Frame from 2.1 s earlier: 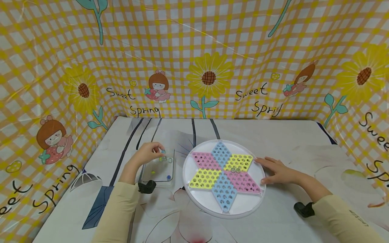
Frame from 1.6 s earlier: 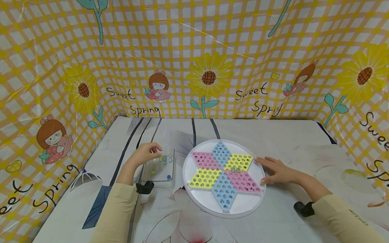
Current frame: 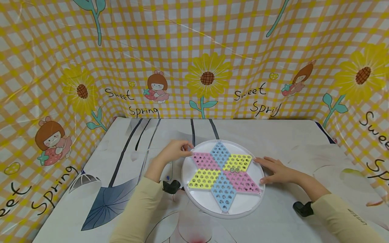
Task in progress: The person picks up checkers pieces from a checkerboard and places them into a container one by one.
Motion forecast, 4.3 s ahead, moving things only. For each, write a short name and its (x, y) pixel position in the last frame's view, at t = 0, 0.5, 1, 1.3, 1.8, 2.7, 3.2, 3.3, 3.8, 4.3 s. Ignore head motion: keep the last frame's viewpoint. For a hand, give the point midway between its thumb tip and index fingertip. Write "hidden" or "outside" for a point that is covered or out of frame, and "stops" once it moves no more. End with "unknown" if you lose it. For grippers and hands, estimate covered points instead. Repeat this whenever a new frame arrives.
clear glass marble: (232, 170) (232, 170) (232, 170) (232, 170) (232, 170) (232, 169) (232, 169) (232, 169) (228, 167) (225, 165)
left hand: (203, 151) (223, 155) (237, 161) (240, 164) (242, 168) (242, 170) (242, 170) (242, 170) (239, 168) (236, 166)

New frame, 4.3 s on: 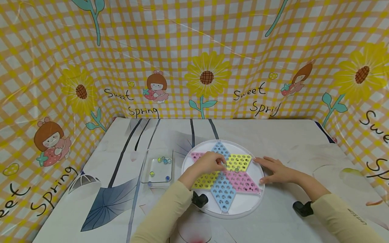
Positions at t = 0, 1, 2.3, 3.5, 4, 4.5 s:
clear glass marble: (224, 165) (210, 161) (184, 150) (165, 150) (161, 152) (160, 164)
left hand: (235, 166) (221, 160) (196, 151) (177, 150) (173, 151) (171, 151)

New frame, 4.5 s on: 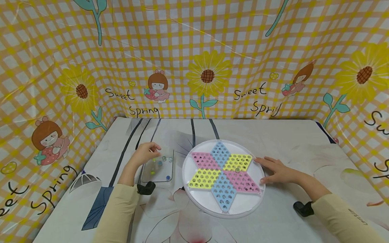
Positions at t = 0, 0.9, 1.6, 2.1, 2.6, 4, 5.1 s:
left hand: (171, 151) (187, 149) (209, 150) (224, 154) (240, 164) (247, 170) (241, 169)

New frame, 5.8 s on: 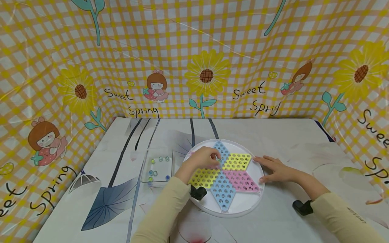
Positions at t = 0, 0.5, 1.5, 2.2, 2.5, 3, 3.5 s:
greenish glass marble: (219, 161) (208, 154) (187, 147) (170, 145) (166, 146) (161, 149) (160, 151)
left hand: (229, 161) (220, 157) (199, 148) (183, 146) (178, 147) (173, 150) (171, 152)

